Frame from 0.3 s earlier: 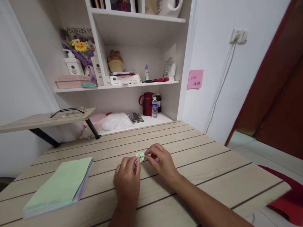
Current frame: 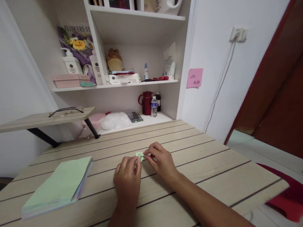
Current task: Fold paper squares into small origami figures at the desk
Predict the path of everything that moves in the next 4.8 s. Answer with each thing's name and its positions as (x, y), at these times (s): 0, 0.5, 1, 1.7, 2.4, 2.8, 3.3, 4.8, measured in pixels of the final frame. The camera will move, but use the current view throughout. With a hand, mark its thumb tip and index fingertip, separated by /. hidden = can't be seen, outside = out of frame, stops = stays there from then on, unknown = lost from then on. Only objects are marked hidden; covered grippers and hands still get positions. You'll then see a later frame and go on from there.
left hand: (139, 160)/(139, 160) (138, 160)/(139, 160) (142, 162)/(143, 161) (134, 161)/(134, 160) (139, 163)/(142, 162) (138, 165)/(140, 162) (147, 159)/(146, 155) (140, 159)/(142, 158)
right hand: (147, 156)/(144, 156) (148, 156)/(145, 157) (146, 157)/(143, 158) (141, 161)/(146, 147) (152, 163)/(149, 162) (150, 163)/(146, 163) (152, 159)/(148, 159) (141, 160)/(148, 166)

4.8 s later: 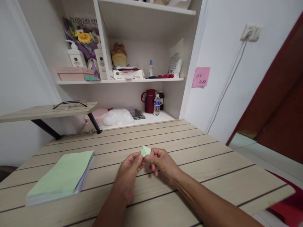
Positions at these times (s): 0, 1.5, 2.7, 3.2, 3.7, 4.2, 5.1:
small green origami paper: (145, 151) (147, 154) (147, 157) (147, 158) (149, 152) (144, 157) (144, 155)
left hand: (144, 155)/(145, 155) (145, 156)/(142, 158) (145, 159)/(146, 160) (144, 159)/(145, 161) (141, 154)/(138, 155) (142, 153)/(144, 158) (142, 154)/(144, 155)
right hand: (144, 157)/(151, 163) (151, 157)/(148, 155) (151, 160)/(148, 158) (151, 159)/(146, 159) (151, 151)/(153, 151) (149, 157)/(148, 157) (149, 154)/(148, 155)

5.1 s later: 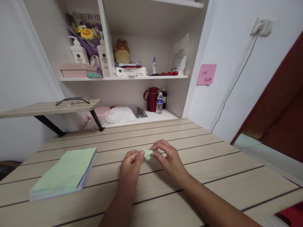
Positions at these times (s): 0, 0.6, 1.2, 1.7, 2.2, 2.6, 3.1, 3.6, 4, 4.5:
small green origami paper: (148, 154) (148, 154) (147, 160) (150, 166) (150, 166) (151, 168) (152, 168) (150, 164) (151, 167) (150, 167)
left hand: (145, 152)/(147, 154) (142, 154)/(140, 151) (148, 161)/(150, 158) (144, 163)/(147, 161) (147, 159)/(146, 160) (145, 163)/(147, 163) (148, 164)/(149, 165) (146, 165)/(148, 166) (147, 165)/(148, 166) (148, 169)/(148, 167)
right hand: (153, 152)/(152, 153) (155, 156)/(153, 156) (154, 160)/(152, 159) (156, 163)/(151, 161) (154, 164)/(152, 162) (153, 164)/(150, 164) (153, 163)/(151, 162) (156, 168)/(149, 160) (156, 163)/(153, 163) (154, 165)/(151, 164)

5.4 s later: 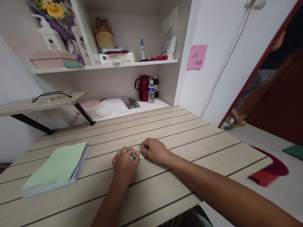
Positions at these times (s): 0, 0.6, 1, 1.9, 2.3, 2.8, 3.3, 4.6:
small green origami paper: (140, 155) (142, 157) (143, 155) (142, 148) (145, 148) (147, 149) stops
left hand: (135, 156)/(137, 156) (140, 162)/(139, 159) (139, 158)/(140, 161) (139, 152)/(138, 154) (140, 153)/(142, 155) (141, 153)/(144, 156) (143, 154)/(145, 155) (142, 152)/(145, 153)
right hand: (140, 152)/(141, 152) (146, 166)/(142, 156) (146, 159)/(148, 155) (147, 150)/(147, 133) (145, 157)/(143, 145) (145, 154)/(145, 149) (147, 154)/(148, 151) (147, 151)/(147, 150)

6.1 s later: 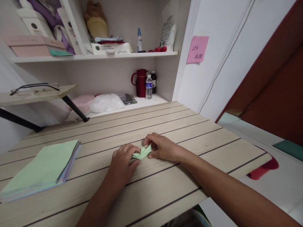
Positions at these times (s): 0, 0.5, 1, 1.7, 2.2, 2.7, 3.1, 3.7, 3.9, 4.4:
left hand: (137, 161)/(141, 155) (138, 159)/(141, 157) (137, 160)/(138, 160) (136, 152)/(137, 158) (139, 154)/(137, 159) (125, 153)/(128, 153) (142, 166)/(150, 152) (142, 162)/(146, 155) (142, 164)/(148, 155) (141, 167)/(144, 158)
right hand: (150, 158)/(146, 147) (148, 161)/(146, 153) (144, 155)/(144, 154) (143, 154)/(144, 154) (144, 154)/(144, 154) (146, 156)/(146, 150) (145, 154)/(144, 148) (146, 149)/(144, 145) (159, 139)/(149, 134) (150, 165)/(147, 155)

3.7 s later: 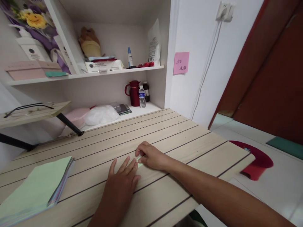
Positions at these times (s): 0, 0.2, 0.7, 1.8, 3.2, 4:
small green origami paper: (140, 163) (142, 162) (137, 164) (135, 162) (129, 143) (132, 143)
left hand: (136, 175)/(141, 167) (137, 177)/(142, 167) (135, 181)/(139, 170) (122, 165)/(121, 154) (124, 144)/(128, 141) (129, 149)/(131, 149)
right hand: (141, 161)/(138, 157) (152, 150)/(142, 146) (144, 178)/(142, 167) (144, 165)/(140, 156) (139, 142)/(133, 144) (139, 143)/(137, 143)

